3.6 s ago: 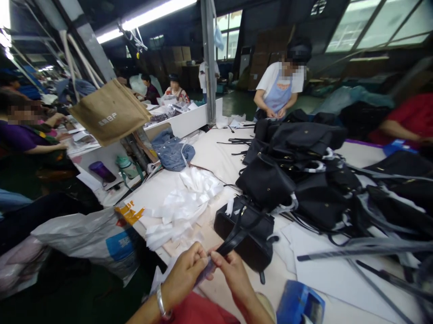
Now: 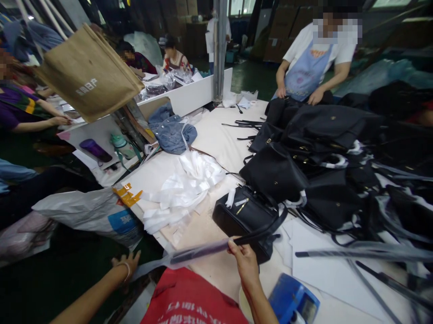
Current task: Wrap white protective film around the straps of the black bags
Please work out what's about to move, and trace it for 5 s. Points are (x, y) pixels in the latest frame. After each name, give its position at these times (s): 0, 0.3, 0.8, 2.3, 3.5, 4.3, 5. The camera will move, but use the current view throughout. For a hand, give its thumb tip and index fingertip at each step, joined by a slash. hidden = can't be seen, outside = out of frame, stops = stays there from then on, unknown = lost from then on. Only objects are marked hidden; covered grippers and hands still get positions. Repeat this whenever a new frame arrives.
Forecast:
black handbag with gold zipper: (245, 219) (242, 218) (243, 215) (251, 213) (237, 232) (243, 229) (246, 227)
translucent protective film sleeve: (189, 255) (212, 245) (220, 242) (237, 229) (229, 226) (238, 221) (241, 214)
left hand: (149, 276)/(147, 251) (209, 245)/(213, 230) (222, 238)/(217, 239) (238, 223)/(235, 228) (225, 220)/(224, 226) (234, 217)/(234, 220) (237, 209)/(237, 213)
right hand: (231, 243)/(231, 240) (224, 242)/(223, 238) (245, 225)/(240, 225) (243, 220)/(236, 222) (243, 216)/(242, 217) (246, 216)/(242, 216) (255, 208)/(251, 208)

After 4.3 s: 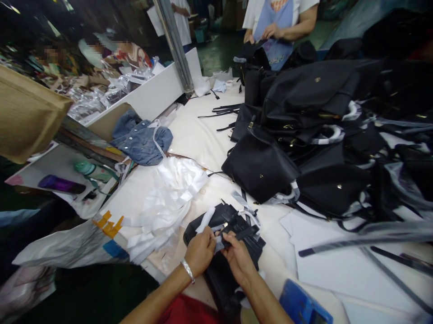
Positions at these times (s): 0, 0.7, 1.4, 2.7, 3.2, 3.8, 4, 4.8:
translucent protective film sleeve: (218, 243) (221, 231) (229, 228) (197, 246) (200, 244) (202, 244) (201, 247) (211, 248)
left hand: (214, 237)/(214, 241) (215, 227)/(216, 233) (223, 225)/(223, 228) (228, 225)/(228, 226) (235, 223)/(233, 223) (237, 222)/(237, 224) (235, 222)/(235, 225) (228, 237)/(219, 242)
right hand: (225, 235)/(222, 235) (238, 220)/(234, 218) (243, 221)/(242, 227) (257, 226)/(256, 223) (250, 230)/(251, 227) (249, 225)/(244, 219) (242, 221)/(240, 222) (232, 217)/(231, 219)

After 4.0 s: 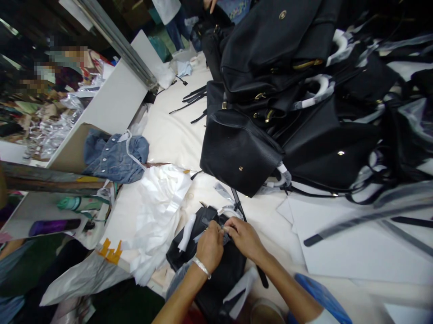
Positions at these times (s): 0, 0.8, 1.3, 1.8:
black handbag with gold zipper: (208, 261) (205, 265) (206, 274) (203, 279)
translucent protective film sleeve: (180, 274) (196, 269) (194, 272) (194, 275)
left hand: (220, 229)/(221, 233) (212, 252)/(206, 258) (211, 256)/(209, 254) (213, 259)/(207, 260)
right hand: (228, 227)/(226, 229) (216, 225)/(215, 228) (219, 218)/(219, 218) (224, 241)/(228, 238)

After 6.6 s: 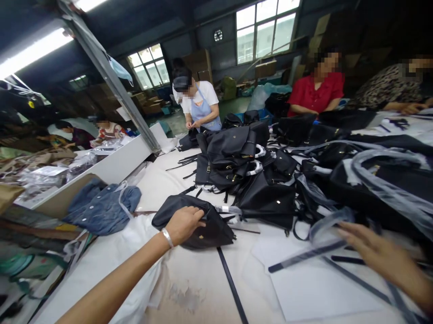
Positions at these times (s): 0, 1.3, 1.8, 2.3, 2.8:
black handbag with gold zipper: (195, 222) outside outside outside outside
right hand: (324, 239)/(321, 231) outside/(165, 295) outside outside outside

